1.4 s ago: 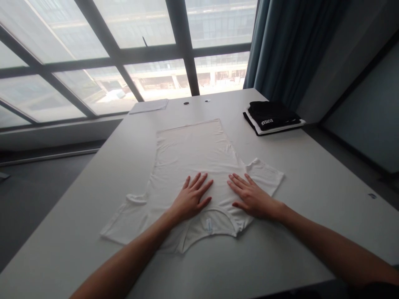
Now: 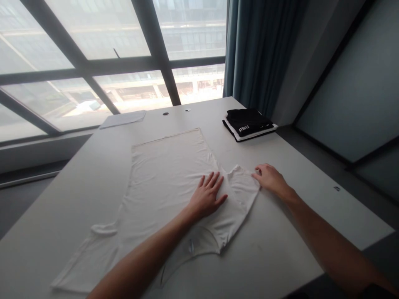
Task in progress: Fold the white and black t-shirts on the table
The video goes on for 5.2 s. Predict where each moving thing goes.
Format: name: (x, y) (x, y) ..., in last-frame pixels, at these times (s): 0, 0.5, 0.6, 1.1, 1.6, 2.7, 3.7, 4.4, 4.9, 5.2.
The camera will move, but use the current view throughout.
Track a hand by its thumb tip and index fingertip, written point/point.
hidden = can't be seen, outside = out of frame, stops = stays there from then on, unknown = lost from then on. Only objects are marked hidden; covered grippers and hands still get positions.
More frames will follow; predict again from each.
white t-shirt: (175, 181) (173, 183) (172, 184) (169, 185) (170, 185) (171, 184) (172, 184) (169, 184) stops
left hand: (227, 197)/(225, 178) (220, 189)/(224, 180) (219, 186)/(224, 181) (208, 173)/(225, 178) (213, 176)/(218, 169) (209, 184)/(217, 177) (214, 196)/(218, 176) (219, 193)/(226, 180) (223, 199)/(227, 184) (223, 199)/(228, 184)
right hand: (253, 174)/(255, 171) (253, 179)/(255, 179) (254, 179)/(255, 179) (241, 177)/(247, 178) (225, 197)/(222, 191) (228, 195)/(221, 179) (244, 213)/(218, 193) (227, 187)/(219, 176) (235, 209)/(220, 187) (248, 212)/(229, 190)

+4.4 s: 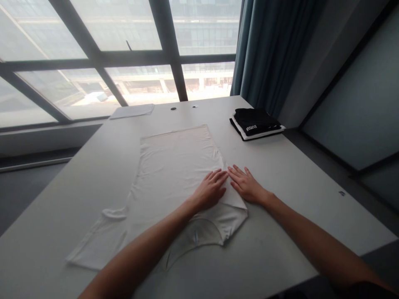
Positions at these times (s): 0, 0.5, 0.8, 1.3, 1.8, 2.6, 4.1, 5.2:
white t-shirt: (180, 175) (180, 176) (180, 175) (179, 176) (179, 175) (181, 176) (190, 180) (188, 179)
left hand: (225, 188)/(232, 177) (228, 195)/(232, 180) (228, 195)/(233, 180) (234, 202)/(238, 184) (232, 188)/(238, 175) (225, 176)/(227, 165) (93, 234)/(86, 223) (81, 257)/(74, 264)
right hand: (232, 183)/(225, 172) (239, 205)/(226, 183) (251, 209)/(234, 186) (243, 226)/(236, 200) (239, 216)/(235, 190) (231, 195)/(227, 177) (166, 222)/(163, 203) (167, 223)/(164, 207)

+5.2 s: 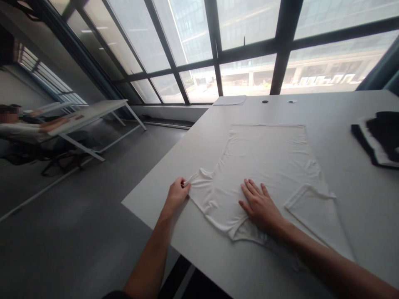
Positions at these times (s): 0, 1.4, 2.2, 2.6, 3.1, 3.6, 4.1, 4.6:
left hand: (189, 185)/(186, 187) (221, 190)/(229, 178) (215, 168)/(220, 165) (218, 171)/(222, 169) (232, 189)/(237, 175) (231, 184)/(233, 170) (238, 188)/(236, 172) (230, 179)/(235, 178)
right hand: (241, 200)/(240, 185) (242, 188)/(234, 189) (236, 207)/(231, 198) (235, 207)/(232, 200) (236, 207)/(232, 199) (263, 190)/(251, 178) (302, 200)/(303, 184) (293, 200)/(286, 188)

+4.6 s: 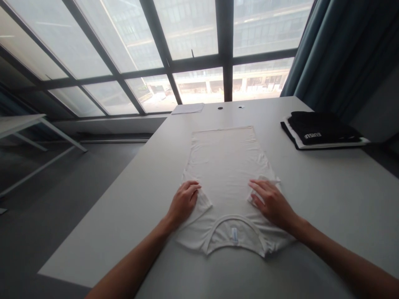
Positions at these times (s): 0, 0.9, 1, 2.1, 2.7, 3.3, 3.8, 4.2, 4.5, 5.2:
left hand: (197, 191)/(203, 188) (196, 191)/(202, 185) (196, 191)/(202, 185) (201, 197)/(201, 182) (193, 190)/(194, 176) (194, 189)/(190, 177) (204, 196)/(204, 182) (201, 193)/(201, 179) (201, 193)/(201, 179) (210, 204)/(207, 183)
right hand: (253, 195)/(247, 185) (209, 208)/(204, 209) (207, 209)/(202, 208) (209, 239)/(202, 215) (218, 217)/(210, 202) (272, 188)/(268, 176) (268, 191)/(264, 177) (267, 190)/(263, 176) (266, 192)/(262, 176) (263, 195)/(259, 179)

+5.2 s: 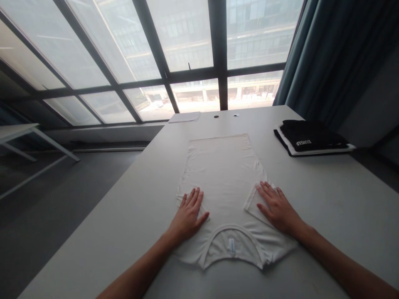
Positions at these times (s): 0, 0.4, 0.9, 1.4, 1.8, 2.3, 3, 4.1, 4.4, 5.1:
left hand: (207, 214)/(203, 192) (198, 200)/(197, 185) (202, 206)/(201, 190) stops
right hand: (259, 203)/(255, 186) (264, 197)/(264, 178) (261, 201)/(258, 182) (263, 199)/(263, 184) (266, 198)/(266, 184) (265, 196)/(265, 181) (260, 205)/(254, 189) stops

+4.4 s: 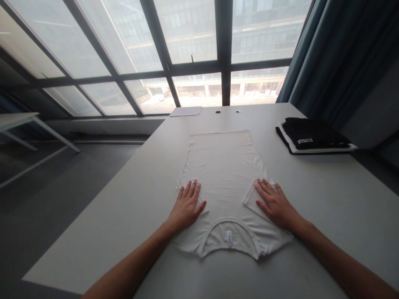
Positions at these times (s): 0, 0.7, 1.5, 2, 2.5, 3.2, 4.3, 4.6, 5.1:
right hand: (258, 200)/(253, 184) (258, 200)/(253, 184) (258, 200)/(253, 185) (258, 200)/(254, 185) (259, 199)/(254, 185) (255, 201)/(252, 185) (264, 214)/(254, 206) (274, 239)/(265, 234) (274, 247)/(274, 249)

